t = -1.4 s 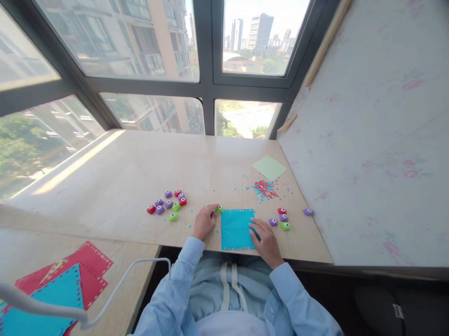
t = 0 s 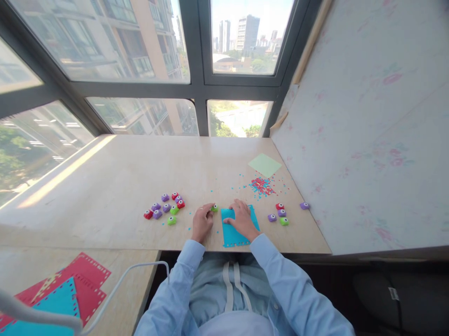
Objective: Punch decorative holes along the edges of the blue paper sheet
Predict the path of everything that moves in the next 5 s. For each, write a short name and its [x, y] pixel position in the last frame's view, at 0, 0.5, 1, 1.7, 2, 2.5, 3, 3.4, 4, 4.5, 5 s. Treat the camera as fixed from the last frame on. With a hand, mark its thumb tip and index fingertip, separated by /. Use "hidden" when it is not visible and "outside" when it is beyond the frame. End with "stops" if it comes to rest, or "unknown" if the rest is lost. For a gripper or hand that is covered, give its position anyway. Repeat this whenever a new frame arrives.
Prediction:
right hand: [226, 218]/[229, 210] [226, 216]/[227, 207] [228, 214]/[228, 211] [226, 208]/[227, 208] [227, 207]/[228, 207] [227, 208]/[227, 208] [226, 206]/[227, 206] [227, 207]/[226, 206] [228, 209]/[226, 207] stops

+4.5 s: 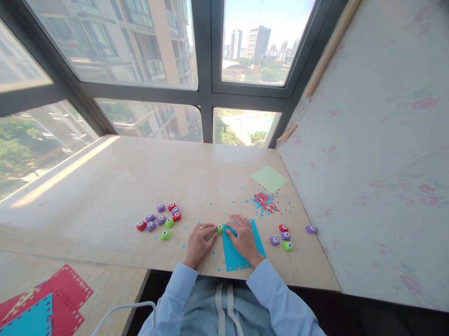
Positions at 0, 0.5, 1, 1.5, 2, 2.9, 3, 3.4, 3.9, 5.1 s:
right hand: [227, 229]/[224, 225] [227, 229]/[225, 224] [227, 228]/[225, 223] [227, 228]/[226, 225] [228, 227]/[227, 224] [227, 230]/[226, 225] [227, 230]/[226, 225] [227, 231]/[228, 222] [227, 233]/[227, 223] [231, 239]/[226, 230]

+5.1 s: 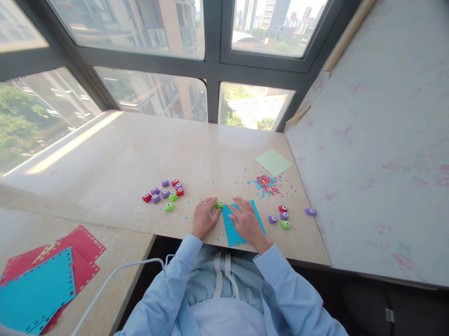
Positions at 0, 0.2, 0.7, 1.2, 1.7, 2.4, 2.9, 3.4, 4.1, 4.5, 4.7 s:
right hand: [231, 215]/[226, 206] [229, 224]/[225, 212] [228, 224]/[226, 212] [227, 222]/[226, 209] [226, 222]/[225, 209] [222, 220]/[224, 206] [224, 216]/[224, 204] [225, 219]/[224, 209] [232, 215]/[229, 206] [247, 220]/[244, 211] [256, 231]/[251, 221]

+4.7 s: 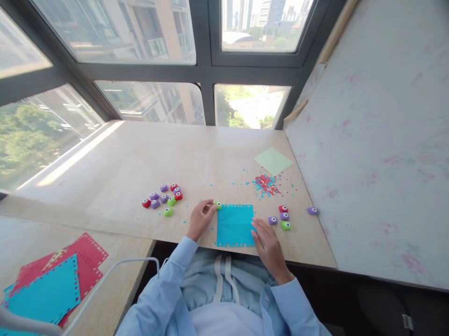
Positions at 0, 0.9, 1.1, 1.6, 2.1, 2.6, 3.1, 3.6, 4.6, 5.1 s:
green craft punch: [218, 205] [218, 206] [218, 207] [218, 207] [219, 207] [217, 208] [217, 206] [210, 204] [208, 214] [234, 248]
left hand: [215, 206]/[214, 202] [226, 208]/[210, 198] [225, 209]/[210, 198] [220, 209]/[217, 202] [219, 208]/[217, 200] [220, 208]/[214, 200] [219, 201]/[213, 188] [209, 206]/[209, 202] [210, 217]/[207, 214] [240, 253]/[232, 246]
right hand: [255, 234]/[249, 224] [262, 235]/[258, 231] [262, 235]/[258, 231] [259, 233]/[256, 230] [259, 234]/[254, 230] [259, 236]/[257, 229] [254, 240]/[256, 228] [252, 243]/[252, 230] [253, 244]/[255, 230] [243, 268]/[241, 248]

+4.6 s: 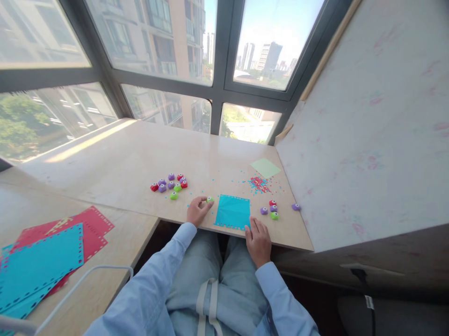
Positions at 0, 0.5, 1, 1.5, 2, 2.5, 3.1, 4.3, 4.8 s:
green craft punch: [210, 200] [233, 220] [262, 216] [257, 201] [250, 200] [250, 200] [246, 201] stops
left hand: [212, 201]/[209, 200] [238, 224]/[231, 219] [247, 222]/[252, 216] [239, 222]/[237, 209] stops
right hand: [247, 227]/[248, 217] [240, 232]/[239, 222] [262, 218]/[262, 211] [258, 203]/[253, 197] [256, 200]/[247, 197] [257, 200]/[246, 197] [250, 204]/[243, 200] [251, 205]/[246, 200] [250, 204]/[248, 201]

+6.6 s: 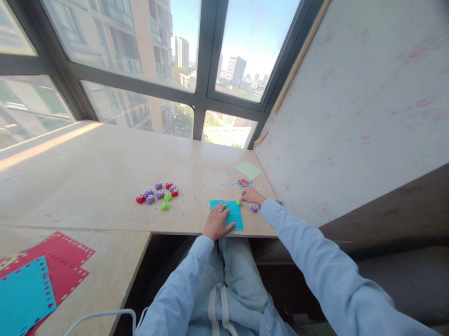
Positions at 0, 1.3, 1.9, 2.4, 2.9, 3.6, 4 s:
green craft punch: [239, 203] [252, 202] stops
green craft punch: [166, 205] [166, 205] [164, 206] [193, 207] [207, 203] stops
left hand: [234, 224]/[230, 212] [232, 221]/[230, 211] [168, 209]/[167, 201] [193, 210]/[193, 204] [206, 205]/[209, 201] [204, 203]/[206, 198] [205, 203]/[205, 199]
right hand: [239, 200]/[242, 200] [238, 219]/[233, 219] [238, 221]/[235, 220] [239, 220]/[235, 219] [240, 219]/[235, 218] [230, 239]/[229, 218] [234, 230]/[228, 228]

